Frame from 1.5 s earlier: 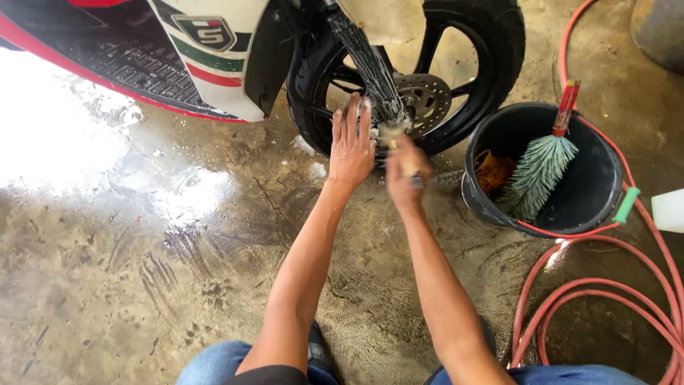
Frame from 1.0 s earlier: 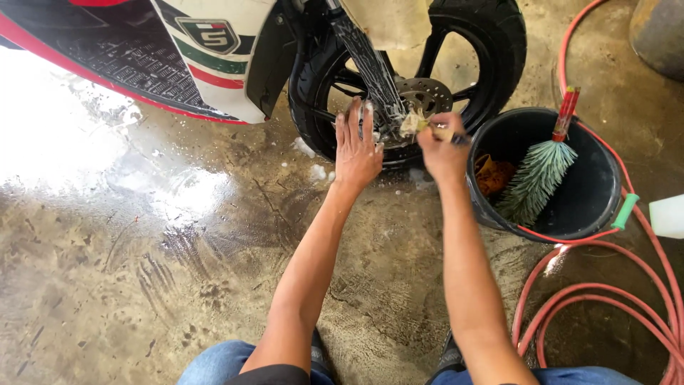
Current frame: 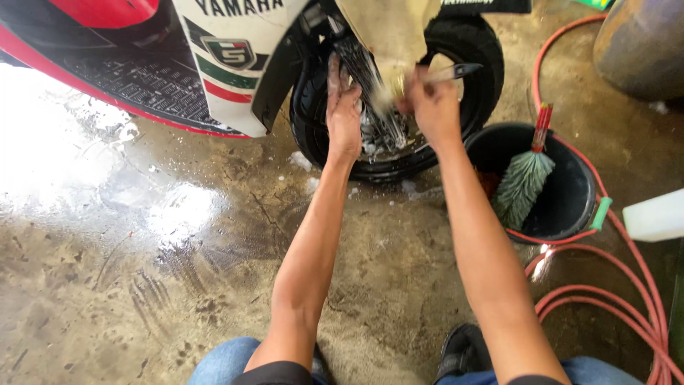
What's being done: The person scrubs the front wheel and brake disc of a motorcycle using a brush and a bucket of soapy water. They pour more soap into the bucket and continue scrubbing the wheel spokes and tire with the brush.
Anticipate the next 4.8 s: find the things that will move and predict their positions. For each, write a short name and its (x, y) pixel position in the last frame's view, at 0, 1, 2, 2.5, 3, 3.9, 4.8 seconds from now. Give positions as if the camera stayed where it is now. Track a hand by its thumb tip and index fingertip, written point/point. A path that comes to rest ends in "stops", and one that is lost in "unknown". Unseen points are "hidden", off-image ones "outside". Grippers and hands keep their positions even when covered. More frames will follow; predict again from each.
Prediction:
small wooden-handled paintbrush: (425, 78) (418, 115) (483, 149) (469, 177) (459, 198) (500, 161) hidden
green bristle brush with red handle: (528, 174) (528, 174) (528, 174) (528, 174) (528, 174) (528, 174) (529, 125)
orange cloth: (486, 184) (486, 184) (486, 184) (486, 184) (479, 182) (539, 167) (505, 196)
left hand: (354, 89)/(335, 53) (375, 116)/(360, 101) (464, 185)/(461, 161) (456, 193)/(461, 160) (461, 189)/(466, 159) (478, 176)/(486, 154) (489, 158)/(477, 154)
right hand: (412, 70)/(407, 78) (406, 117)/(403, 118) (478, 151)/(487, 154) (465, 204)/(455, 191) (465, 215)/(448, 188) (521, 189)/(509, 141) (490, 178)/(486, 188)

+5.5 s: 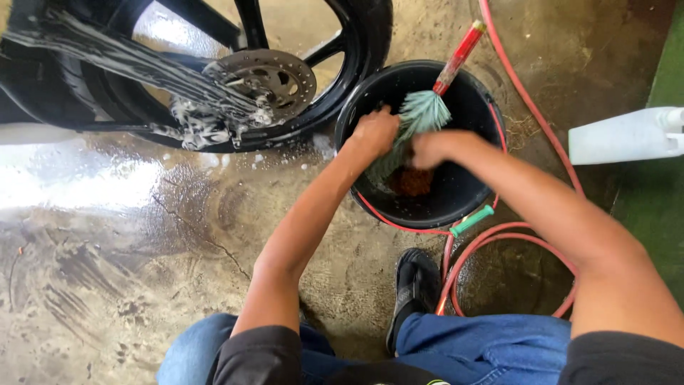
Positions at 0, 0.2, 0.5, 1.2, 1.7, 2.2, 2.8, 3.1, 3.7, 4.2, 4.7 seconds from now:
green bristle brush with red handle: (425, 111) (425, 111) (425, 111) (425, 111) (425, 111) (425, 111) (439, 126) (458, 117) (526, 125) (536, 107) (535, 89)
black bucket with red handle: (419, 145) (419, 145) (412, 145) (429, 130) (425, 111) (425, 111) (425, 111) (443, 103) (483, 79) (490, 32) (490, 32)
orange cloth: (413, 182) (408, 184) (419, 176) (424, 148) (432, 102) (431, 90) (485, 62) stops
left hand: (386, 134)/(392, 125) (376, 114)/(380, 86) (353, 112)/(343, 91) (367, 102)/(357, 86) (375, 92)/(377, 59) (429, 117)/(433, 97) (385, 100)/(387, 83) (379, 104)/(383, 72) (420, 98)/(389, 74) (455, 92)/(430, 39) (455, 103)/(468, 69)
right hand: (414, 163)/(423, 158) (400, 185)/(402, 179) (411, 180)/(422, 172) (380, 151)/(375, 141) (418, 108)/(417, 100) (423, 103)/(436, 104) (472, 128)/(471, 115) (507, 115)/(507, 96) (580, 112)/(568, 103) (540, 105)/(549, 90) (518, 102)/(523, 92)

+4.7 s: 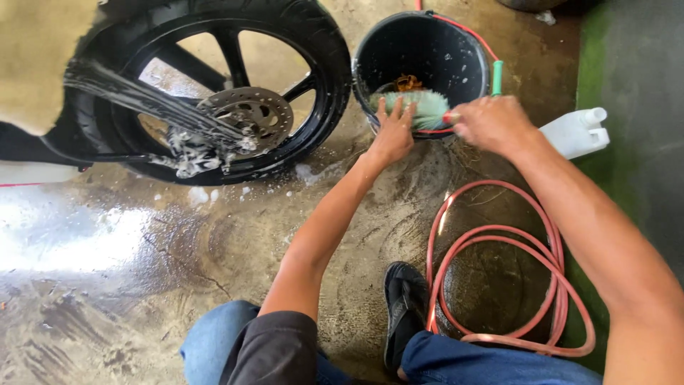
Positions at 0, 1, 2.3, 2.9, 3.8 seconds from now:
green bristle brush with red handle: (430, 110) (193, 102) (185, 119) (262, 85) (197, 81)
left hand: (406, 132)/(412, 103) (197, 124)/(158, 116) (178, 116)/(107, 110) (205, 102)/(138, 101) (214, 106)/(153, 113)
right hand: (456, 127)/(459, 118) (258, 67)/(238, 61) (298, 107)/(246, 102) (346, 86)/(306, 74) (292, 84)/(249, 67)

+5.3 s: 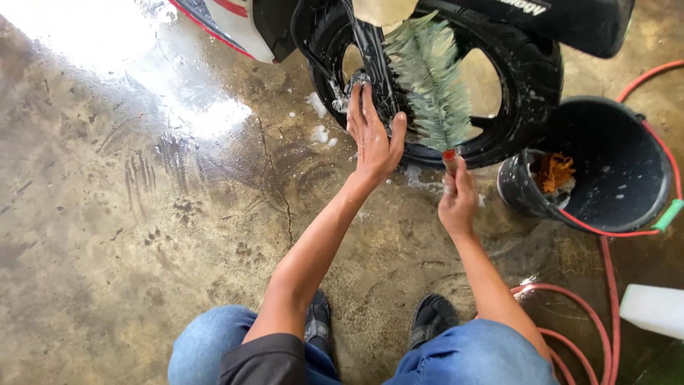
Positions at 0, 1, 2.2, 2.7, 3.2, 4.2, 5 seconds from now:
green bristle brush with red handle: (436, 102) (412, 110) (420, 101) (495, 153) (405, 132) (496, 121) (626, 154)
left hand: (400, 116)/(365, 86) (407, 118)/(381, 85) (423, 131)/(410, 91) (408, 143)/(412, 96) (397, 145)/(413, 97) (392, 122)/(409, 91) (501, 164)/(539, 134)
right hand: (449, 177)/(458, 156) (429, 174)/(427, 164) (426, 164)/(434, 154) (542, 201)/(554, 167) (425, 146)/(433, 136) (530, 146)/(559, 134) outside

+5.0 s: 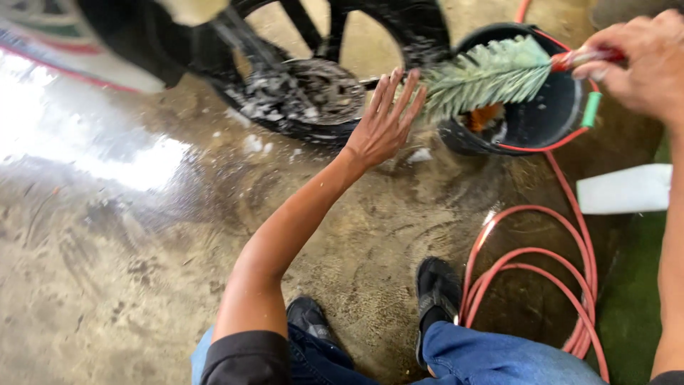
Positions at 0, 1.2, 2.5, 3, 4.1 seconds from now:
small wooden-handled paintbrush: hidden (409, 115) (454, 70) (323, 39) (329, 26)
left hand: (405, 122)/(424, 84) (460, 113)/(448, 96) (333, 111)/(338, 91) (295, 102)/(285, 58) (263, 70)/(212, 43)
right hand: (577, 73)/(600, 57) (453, 131)/(453, 133) (430, 77)/(431, 62) (332, 51)/(318, 38) (327, 22)/(330, 30)

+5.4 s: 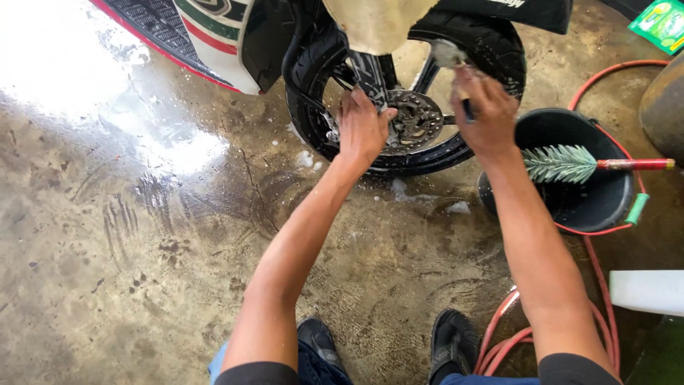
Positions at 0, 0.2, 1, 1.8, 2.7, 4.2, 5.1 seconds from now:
small wooden-handled paintbrush: (458, 77) (492, 93) (475, 139) (471, 147) (459, 162) (396, 176) (381, 167)
left hand: (394, 107)/(356, 85) (396, 104)/(356, 81) (400, 149)/(404, 98) (390, 133)/(410, 95) (378, 177)/(413, 154) (349, 185)/(354, 154) (341, 181)/(346, 153)
right hand: (452, 91)/(459, 74) (492, 85)/(483, 94) (467, 137)/(469, 131) (472, 156)/(469, 136) (460, 159)/(463, 150) (392, 178)/(389, 170) (379, 168)/(384, 161)

